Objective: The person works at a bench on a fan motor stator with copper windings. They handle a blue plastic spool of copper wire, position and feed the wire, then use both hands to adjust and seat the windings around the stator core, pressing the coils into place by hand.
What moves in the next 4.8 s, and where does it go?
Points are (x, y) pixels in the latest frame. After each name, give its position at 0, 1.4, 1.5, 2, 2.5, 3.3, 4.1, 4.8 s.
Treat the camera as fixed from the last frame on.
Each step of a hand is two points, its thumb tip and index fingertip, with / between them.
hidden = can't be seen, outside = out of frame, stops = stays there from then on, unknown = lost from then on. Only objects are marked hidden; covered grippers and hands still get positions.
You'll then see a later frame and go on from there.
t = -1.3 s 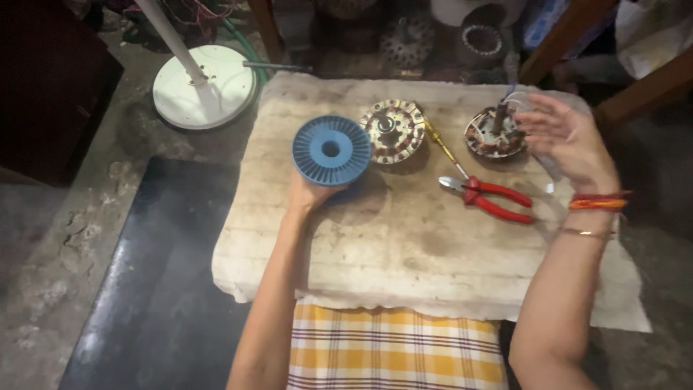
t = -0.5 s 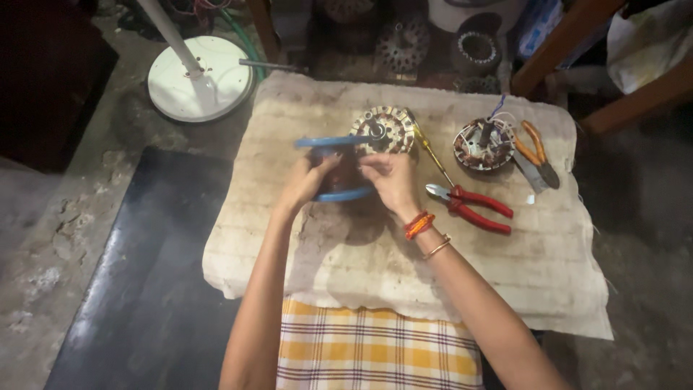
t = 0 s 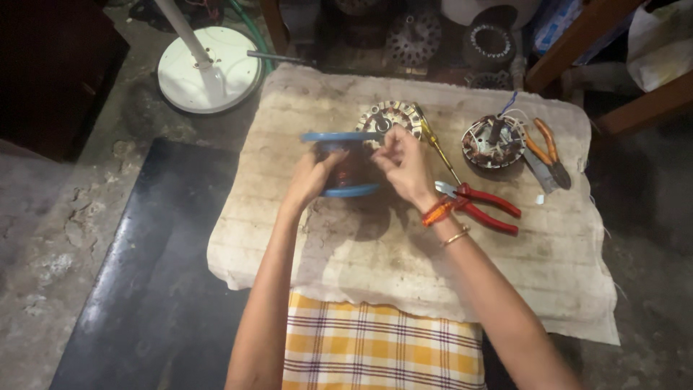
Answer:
left hand: (340, 153)/(334, 146) (346, 159)/(339, 148) (348, 162)/(336, 152) (348, 164)/(334, 153) (346, 163)/(318, 143) (352, 194)/(338, 168) (365, 190)/(336, 172) (365, 193)/(336, 171)
right hand: (377, 158)/(384, 148) (370, 164)/(375, 155) (371, 164)/(381, 152) (373, 159)/(384, 145) (373, 164)/(383, 152) (370, 191)/(370, 162) (362, 174)/(375, 140) (391, 170)/(381, 154)

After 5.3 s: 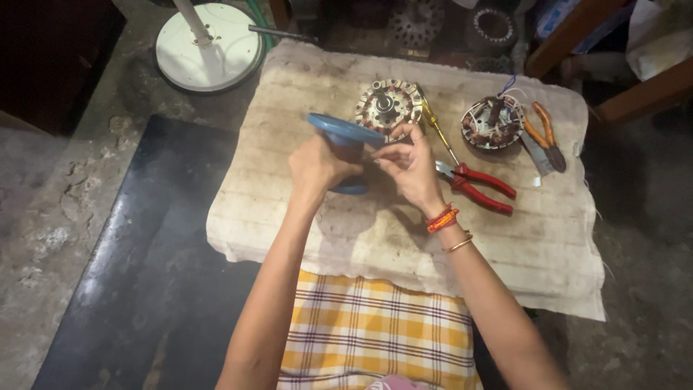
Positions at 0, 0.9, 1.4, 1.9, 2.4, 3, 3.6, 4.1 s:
blue spool of copper wire: (346, 151) (347, 149) (337, 140) (332, 138) (338, 146) (355, 150) (363, 150) (369, 147)
left hand: (360, 171)/(329, 153) (367, 153)/(330, 144) (356, 152)/(331, 140) (352, 151)/(326, 135) (358, 155)/(329, 133) (363, 162)/(336, 133) (380, 157)/(345, 136) (384, 164)/(337, 127)
right hand: (379, 161)/(393, 133) (367, 157)/(386, 142) (396, 149)/(401, 135) (585, 166)/(582, 175) (458, 149)/(472, 126) (391, 153)/(407, 125) (372, 142)/(386, 131) (389, 135)/(399, 123)

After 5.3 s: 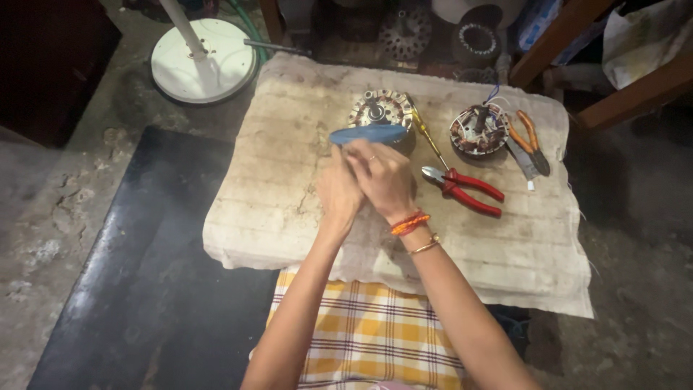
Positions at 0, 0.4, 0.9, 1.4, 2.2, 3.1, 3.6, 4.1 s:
blue spool of copper wire: (368, 146) (364, 162) (365, 158) (365, 166) (372, 163) stops
left hand: (366, 160)/(337, 138) (370, 178)/(336, 155) (379, 165)/(353, 149) (379, 174)/(352, 171) (391, 170)/(361, 177) (392, 171)/(358, 173) (389, 172)/(357, 171) (384, 177)/(364, 177)
right hand: (350, 156)/(352, 148) (432, 127)/(456, 122) (416, 146)/(437, 112) (442, 132)/(461, 116) (389, 165)/(411, 134) (398, 162)/(402, 136) (394, 171)/(379, 156) (388, 184)/(382, 150)

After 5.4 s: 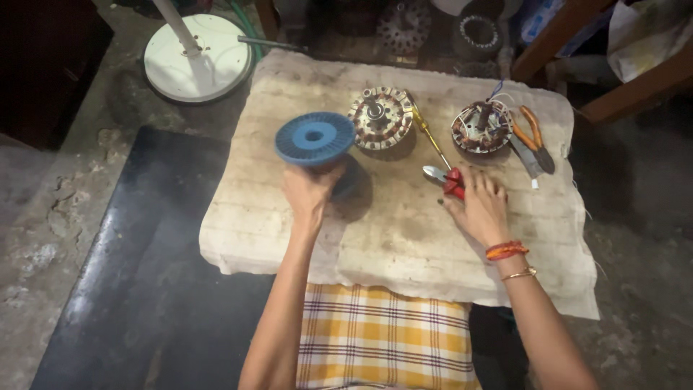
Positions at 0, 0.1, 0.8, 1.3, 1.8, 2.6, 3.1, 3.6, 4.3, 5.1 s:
blue spool of copper wire: (319, 153) (325, 154) (319, 158) (324, 156) (333, 154) (340, 159) (343, 157) (440, 109) (562, 89) (530, 89)
left hand: (343, 164)/(323, 156) (348, 169)/(325, 157) (337, 168)/(319, 152) (319, 143)/(310, 135) (349, 162)/(335, 150) (281, 155)/(287, 164) (318, 166)/(319, 179) (254, 167)/(251, 179) (123, 174)/(124, 179) (368, 189)/(368, 180)
right hand: (447, 196)/(468, 162) (450, 198)/(467, 165) (446, 192)/(468, 149) (385, 166)/(383, 129) (354, 171)/(359, 120) (441, 130)/(429, 133) (352, 176)/(376, 126) (496, 129)/(473, 111) (617, 127)/(598, 97) (591, 128)/(546, 95)

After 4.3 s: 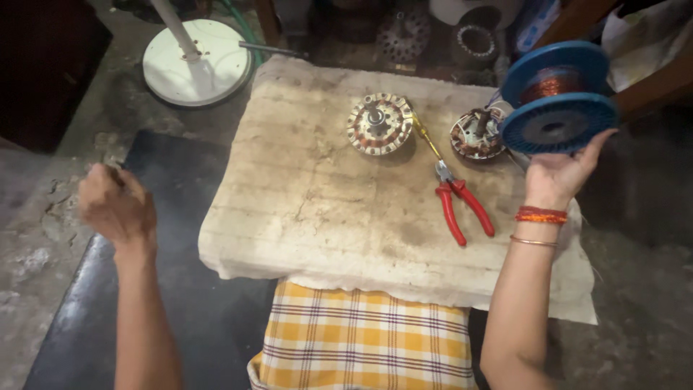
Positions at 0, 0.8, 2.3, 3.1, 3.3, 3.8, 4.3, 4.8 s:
blue spool of copper wire: (557, 97) (526, 97) (339, 141) (313, 132) (308, 141) (334, 158) (336, 158) (345, 162)
left hand: (120, 178)/(121, 183) (367, 194)/(366, 186) (297, 145)/(305, 139) (281, 165)/(295, 156) (279, 169)/(291, 159) (305, 184)/(319, 178) (307, 182)/(321, 177) (311, 182)/(323, 179)
right hand: (611, 135)/(592, 105) (587, 136)/(542, 103) (466, 123)/(493, 96) (476, 161)/(476, 163) (436, 175)/(436, 158) (352, 175)/(352, 143) (359, 173)/(346, 163) (374, 191)/(369, 164)

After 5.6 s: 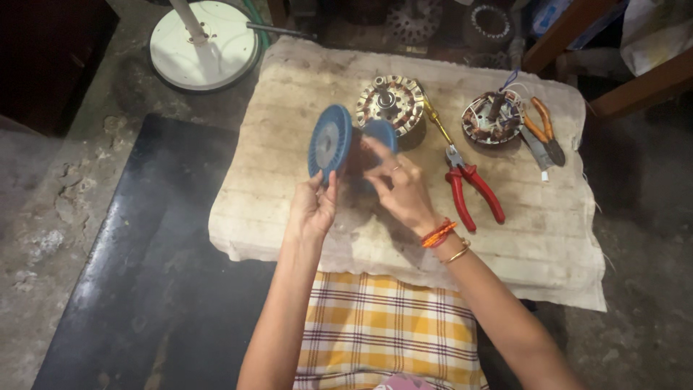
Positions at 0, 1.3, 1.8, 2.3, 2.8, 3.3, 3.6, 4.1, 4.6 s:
blue spool of copper wire: (351, 148) (354, 153) (349, 150) (348, 151) (375, 201) (284, 145) (204, 159) (218, 142) (277, 145)
left hand: (319, 169)/(330, 166) (320, 172)/(332, 171) (317, 172)/(331, 171) (318, 176)/(332, 174) (327, 195)/(335, 177) (254, 166)/(242, 152) (151, 150)/(148, 156) (166, 157)/(180, 142) (245, 144)/(241, 132)
right hand: (368, 177)/(367, 136) (380, 144)/(396, 110) (405, 125)/(423, 86) (391, 140)/(397, 103) (441, 101)/(462, 72) (548, 128)/(574, 109) outside outside (453, 154)/(449, 131)

